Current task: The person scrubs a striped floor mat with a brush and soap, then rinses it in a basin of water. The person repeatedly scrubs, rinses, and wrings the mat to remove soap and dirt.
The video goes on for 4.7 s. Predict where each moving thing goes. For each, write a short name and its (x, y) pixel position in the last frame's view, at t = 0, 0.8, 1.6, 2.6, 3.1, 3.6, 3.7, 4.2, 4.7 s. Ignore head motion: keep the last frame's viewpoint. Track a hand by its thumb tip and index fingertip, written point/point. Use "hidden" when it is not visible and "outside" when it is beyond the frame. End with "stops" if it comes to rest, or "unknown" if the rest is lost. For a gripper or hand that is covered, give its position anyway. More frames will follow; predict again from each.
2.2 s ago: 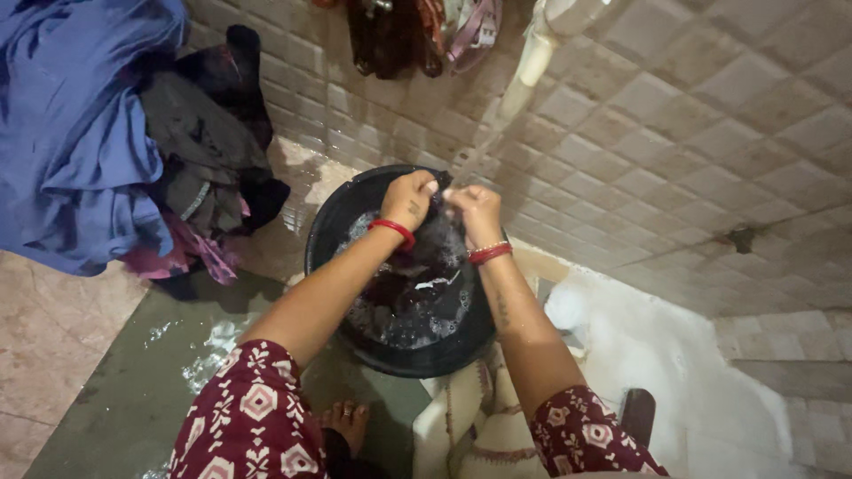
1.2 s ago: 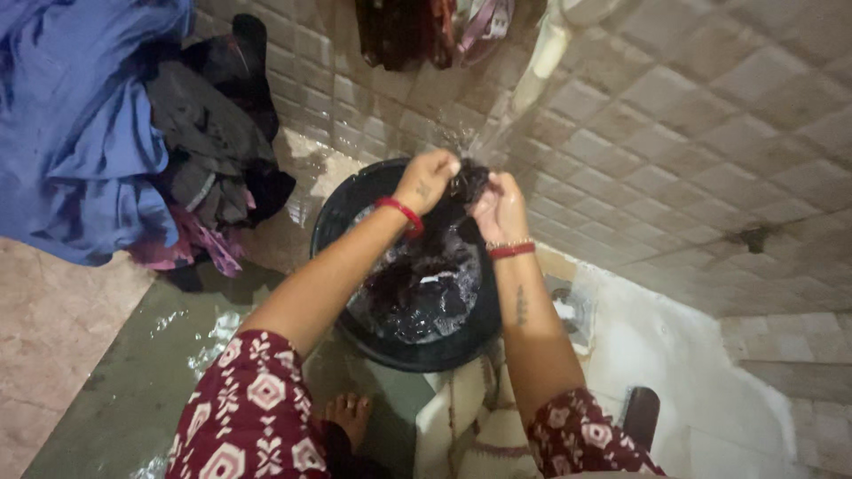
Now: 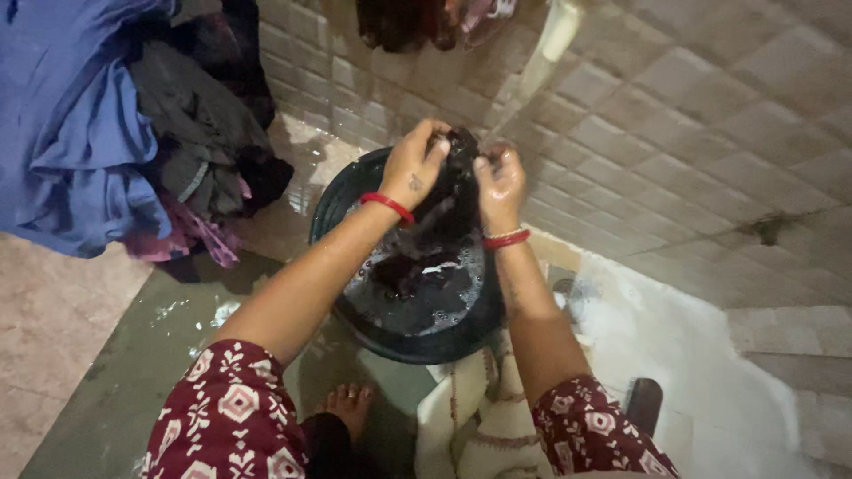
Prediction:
small black garment: (453, 186) (404, 258) (409, 257) (457, 166) (497, 90) stops
dark brown-black garment: hidden hidden hidden (403, 301) (420, 288) (458, 269) (456, 254) (405, 284) (437, 291)
left hand: (440, 150)/(438, 139) (389, 237)/(388, 234) (403, 239)/(398, 224) (385, 307)/(382, 299) (407, 314)/(414, 272) (437, 248)/(431, 239) (434, 227)/(428, 219) (391, 313)/(402, 287) (398, 293)/(404, 271)
right hand: (474, 167)/(478, 162) (406, 259)/(416, 255) (425, 253)/(428, 248) (610, 74)/(622, 53) (427, 316)/(426, 296) (487, 264)/(496, 251) (493, 252)/(504, 245) (423, 308)/(414, 277) (466, 293)/(462, 281)

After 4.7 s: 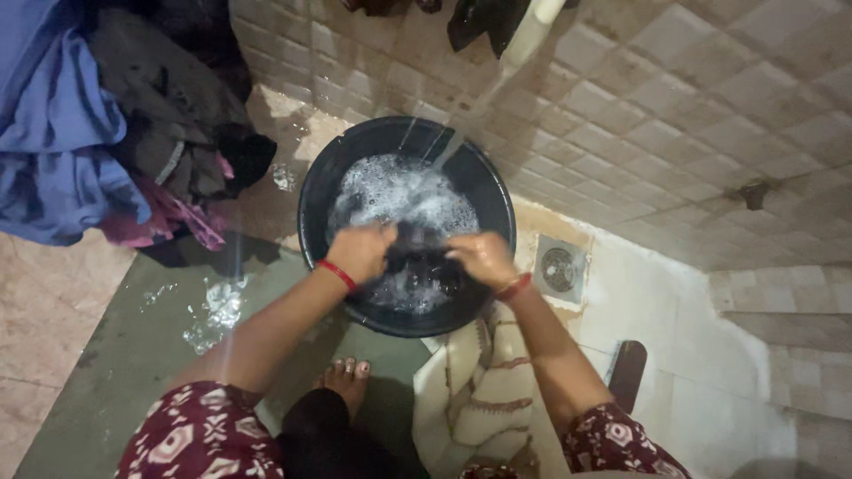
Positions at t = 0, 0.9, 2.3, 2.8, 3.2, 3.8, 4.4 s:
dark brown-black garment: (419, 255) (409, 209) (371, 246) (407, 247) (415, 217) (383, 259) (448, 176)
left hand: (379, 259)/(384, 237) (410, 195)/(405, 186) (354, 269)/(355, 242) (368, 261)/(360, 238) (368, 186)/(369, 167) (367, 277)/(366, 272) (355, 137)/(352, 130)
right hand: (449, 256)/(445, 244) (394, 223)/(408, 193) (372, 291)/(364, 262) (445, 234)/(446, 232) (523, 208)/(521, 200) (403, 261)/(402, 260) (553, 156)/(553, 150)

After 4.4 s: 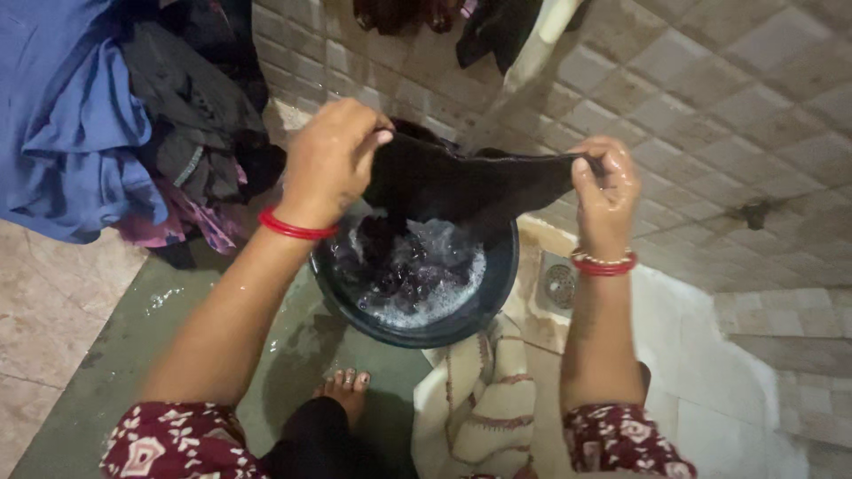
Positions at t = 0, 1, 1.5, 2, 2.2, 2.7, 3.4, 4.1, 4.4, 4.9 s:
dark brown-black garment: (466, 184) (465, 184) (566, 166) (508, 96) (465, 43) stops
dark maroon garment: (397, 266) (397, 266) (397, 266) (392, 254) (410, 267) (420, 267) (402, 286) (400, 295) (419, 253) (375, 257)
left hand: (378, 145)/(375, 139) (467, 152)/(461, 131) (477, 258)/(484, 207) (380, 230)/(379, 221) (395, 267)/(396, 254) (381, 249)/(391, 238) (377, 289)/(373, 279) (415, 261)/(419, 265) (435, 184)/(429, 161) (389, 303)/(390, 293)
right hand: (567, 169)/(567, 163) (457, 162)/(470, 136) (609, 139)/(606, 110) unknown

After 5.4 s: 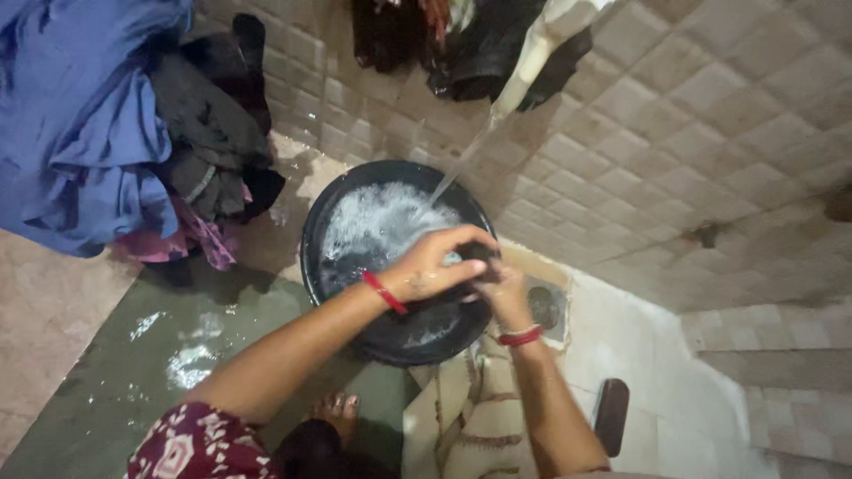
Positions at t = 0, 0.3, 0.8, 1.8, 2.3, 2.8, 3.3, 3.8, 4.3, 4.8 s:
dark maroon garment: (477, 266) (617, 139) (550, 87) stops
cream striped floor mat: (463, 419) (463, 419) (463, 419) (547, 420) (619, 229) (377, 284) (400, 262) (383, 260) (406, 272) (402, 236)
left hand: (478, 270)/(488, 248) (391, 286)/(390, 278) (364, 310)/(361, 309) (365, 314)/(362, 312) (450, 329)/(457, 295) (345, 298)/(365, 283) (349, 314)/(354, 301) (339, 333)/(337, 315) (358, 319)/(353, 317) (380, 240)/(387, 235)
right hand: (470, 274)/(471, 261) (668, 126)/(677, 104) (514, 298)/(533, 257) (592, 389)/(618, 361) (787, 219)/(851, 214) (403, 289)/(424, 254) (388, 302)/(388, 269) (396, 310)/(388, 290) (374, 358)/(386, 309) (478, 264)/(480, 248)

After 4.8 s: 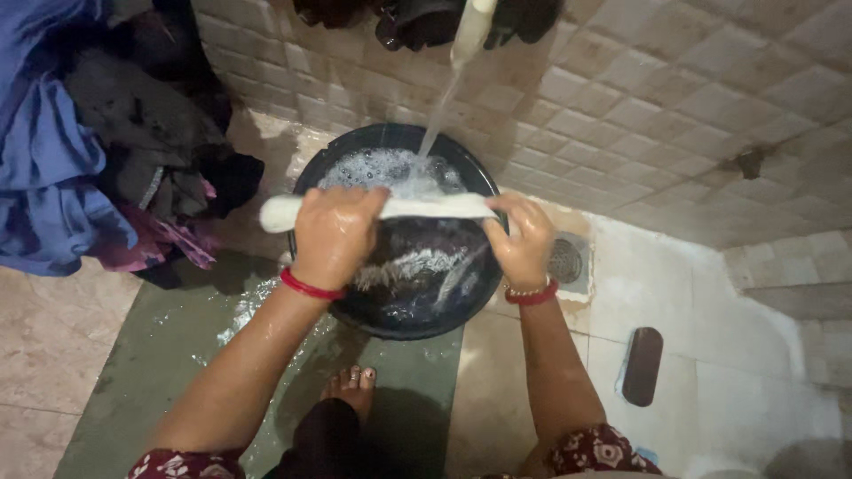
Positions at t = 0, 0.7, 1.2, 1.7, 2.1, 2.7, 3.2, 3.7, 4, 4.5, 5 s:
cream striped floor mat: (393, 209) (403, 232) (399, 231) (397, 232) (394, 239) (431, 228) (383, 219) (383, 223) (393, 233) stops
left hand: (372, 216)/(379, 209) (369, 272)/(374, 252) (351, 243)/(361, 228) (379, 254)/(392, 229) (357, 242)/(361, 225) (391, 290)/(386, 263) (342, 237)/(346, 228) (365, 241)/(364, 200) (379, 223)/(379, 202) (369, 263)/(382, 237) (379, 280)/(391, 260)
right hand: (487, 226)/(487, 208) (431, 219)/(430, 195) (461, 247)/(459, 231) (430, 237)/(431, 221) (423, 242)/(444, 203) (470, 240)/(441, 213) (417, 252)/(413, 193) (410, 266)/(400, 245) (428, 303)/(409, 278) (418, 299)/(405, 274) (435, 269)/(429, 257)

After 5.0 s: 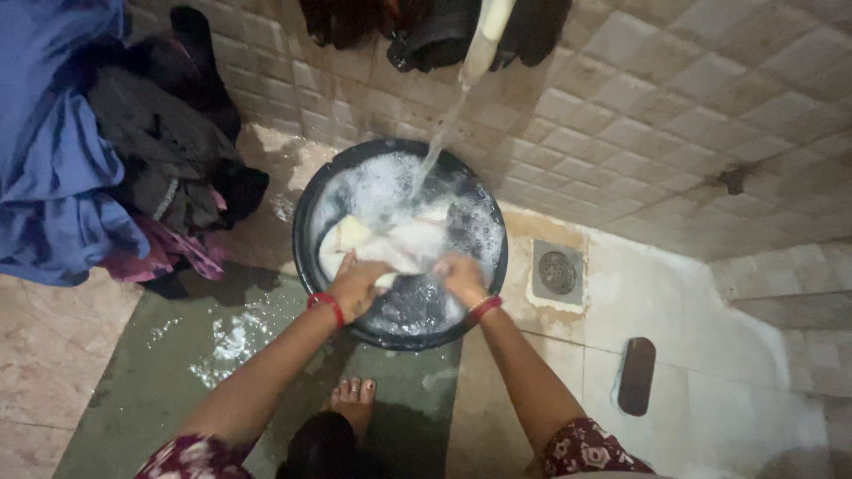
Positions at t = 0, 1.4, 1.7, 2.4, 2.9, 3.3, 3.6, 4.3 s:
cream striped floor mat: (393, 246) (404, 236) (398, 250) (403, 248) (402, 234) (414, 240) (413, 224) (405, 232)
left hand: (384, 289)/(396, 270) (371, 285)/(386, 258) (355, 295)/(372, 280) (391, 258)/(378, 225) (393, 244)/(392, 240) (412, 258)/(403, 237) (373, 219)/(370, 205) (400, 258)/(395, 258)
right hand: (438, 280)/(432, 267) (427, 279)/(430, 270) (436, 287)/(435, 281) (420, 271)/(425, 254) (420, 282)/(423, 268) (414, 297)/(415, 277) (470, 255)/(466, 249) (423, 291)/(427, 280)

